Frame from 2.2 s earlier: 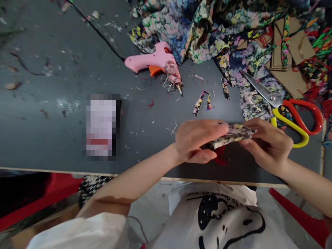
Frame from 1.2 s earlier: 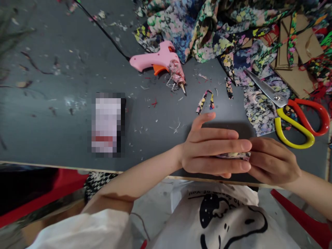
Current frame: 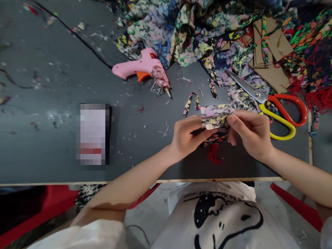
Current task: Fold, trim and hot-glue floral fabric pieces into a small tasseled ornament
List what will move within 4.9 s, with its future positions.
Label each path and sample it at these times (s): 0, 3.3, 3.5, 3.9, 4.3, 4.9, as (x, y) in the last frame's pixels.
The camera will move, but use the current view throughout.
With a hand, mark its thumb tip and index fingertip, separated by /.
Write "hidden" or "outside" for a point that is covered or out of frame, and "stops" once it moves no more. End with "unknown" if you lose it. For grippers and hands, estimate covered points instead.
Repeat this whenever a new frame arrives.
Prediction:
floral fabric ornament with red tassel: (216, 124) (228, 122) stops
pink hot glue gun: (145, 68) (168, 109) (165, 109) (171, 110) stops
left hand: (219, 129)/(217, 129) (187, 111)/(181, 111) (184, 112)/(173, 115) (183, 112)/(172, 117) (185, 114)/(169, 117) (183, 115)/(166, 117)
right hand: (228, 119)/(226, 132) (224, 112)/(233, 122) (224, 112)/(232, 121) stops

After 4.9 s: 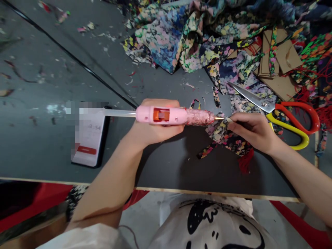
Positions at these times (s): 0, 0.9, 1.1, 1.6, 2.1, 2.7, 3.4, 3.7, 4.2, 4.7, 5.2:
floral fabric ornament with red tassel: (230, 137) (231, 135) (232, 135) (231, 133) (233, 130) (236, 127) (238, 123) (238, 123) (239, 121) (242, 119) (233, 122)
pink hot glue gun: (174, 116) (174, 115) (173, 116) (172, 116) (172, 116) (168, 116) (165, 115) (165, 115) hidden hidden (144, 72)
left hand: (183, 123)/(165, 125) (185, 123)/(172, 124) (183, 123)/(168, 125) (182, 123)/(166, 126) (181, 122)/(165, 127) (180, 120)/(163, 125) (177, 120)/(158, 126) (178, 121)/(160, 126) unknown
right hand: (226, 125)/(231, 134) (228, 123)/(237, 133) (229, 122)/(237, 133) (230, 123)/(237, 132) (233, 120)/(238, 130) (238, 114)/(242, 126) (243, 111)/(244, 122) (243, 111)/(245, 122) (246, 108)/(247, 120) (249, 103)/(247, 114) (237, 117)/(242, 118)

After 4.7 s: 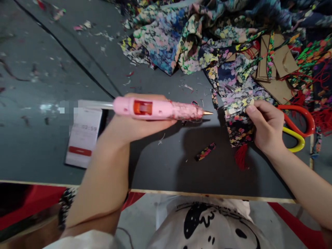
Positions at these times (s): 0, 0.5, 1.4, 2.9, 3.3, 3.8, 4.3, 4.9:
floral fabric ornament with red tassel: (239, 122) (231, 125) (217, 144) (214, 150) (217, 146) (216, 147) (215, 150) (214, 151)
right hand: (246, 106)/(244, 117) (235, 120)/(240, 121) (218, 144)/(226, 142) (218, 140)/(228, 145) (221, 135)/(227, 138) (222, 134)/(226, 137) (219, 136)/(225, 137) (222, 135)/(226, 139)

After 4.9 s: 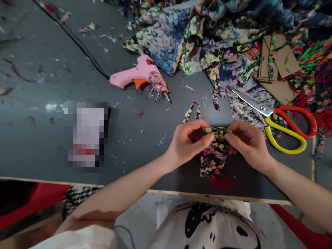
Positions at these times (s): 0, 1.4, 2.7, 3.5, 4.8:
floral fabric ornament with red tassel: (214, 151) (215, 147) (215, 146) (220, 148) (213, 150)
left hand: (216, 135)/(210, 140) (211, 132)/(208, 135) (212, 131)/(213, 132) (208, 130)/(205, 132) (218, 135)/(210, 143)
right hand: (223, 135)/(227, 139) (223, 132)/(225, 134) (223, 134)/(227, 135) (232, 129)/(232, 132) (221, 137)/(223, 139)

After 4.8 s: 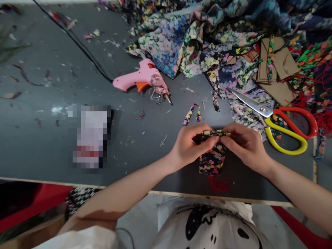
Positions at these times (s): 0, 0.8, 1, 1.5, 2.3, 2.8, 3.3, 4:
floral fabric ornament with red tassel: (213, 151) (216, 148) (216, 145) (217, 143) (221, 140) (218, 144) (224, 143) (212, 148)
left hand: (218, 137)/(210, 144) (221, 140)/(210, 136) (229, 147)/(221, 136) (219, 135)/(213, 134) (194, 116)/(190, 130) (212, 127)/(205, 132) (187, 113)/(186, 127) (222, 144)/(212, 148)
right hand: (221, 138)/(223, 141) (228, 133)/(230, 139) (231, 131)/(229, 136) (227, 130)/(229, 133) (233, 126)/(234, 129) (229, 131)/(230, 134) (234, 128)/(235, 129) (225, 133)/(222, 133)

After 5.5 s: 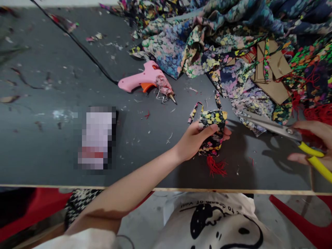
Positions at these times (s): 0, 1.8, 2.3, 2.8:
floral fabric ornament with red tassel: (212, 132) (215, 138) (215, 141) (217, 142)
scissors with red and yellow handles: (294, 135) (264, 141) (268, 141) hidden
left hand: (221, 125)/(226, 127) (225, 136)/(230, 144) (229, 139)/(234, 147) (230, 142)/(235, 150)
right hand: (285, 152)/(284, 129) (262, 159)/(257, 138) (270, 159)/(264, 138) unknown

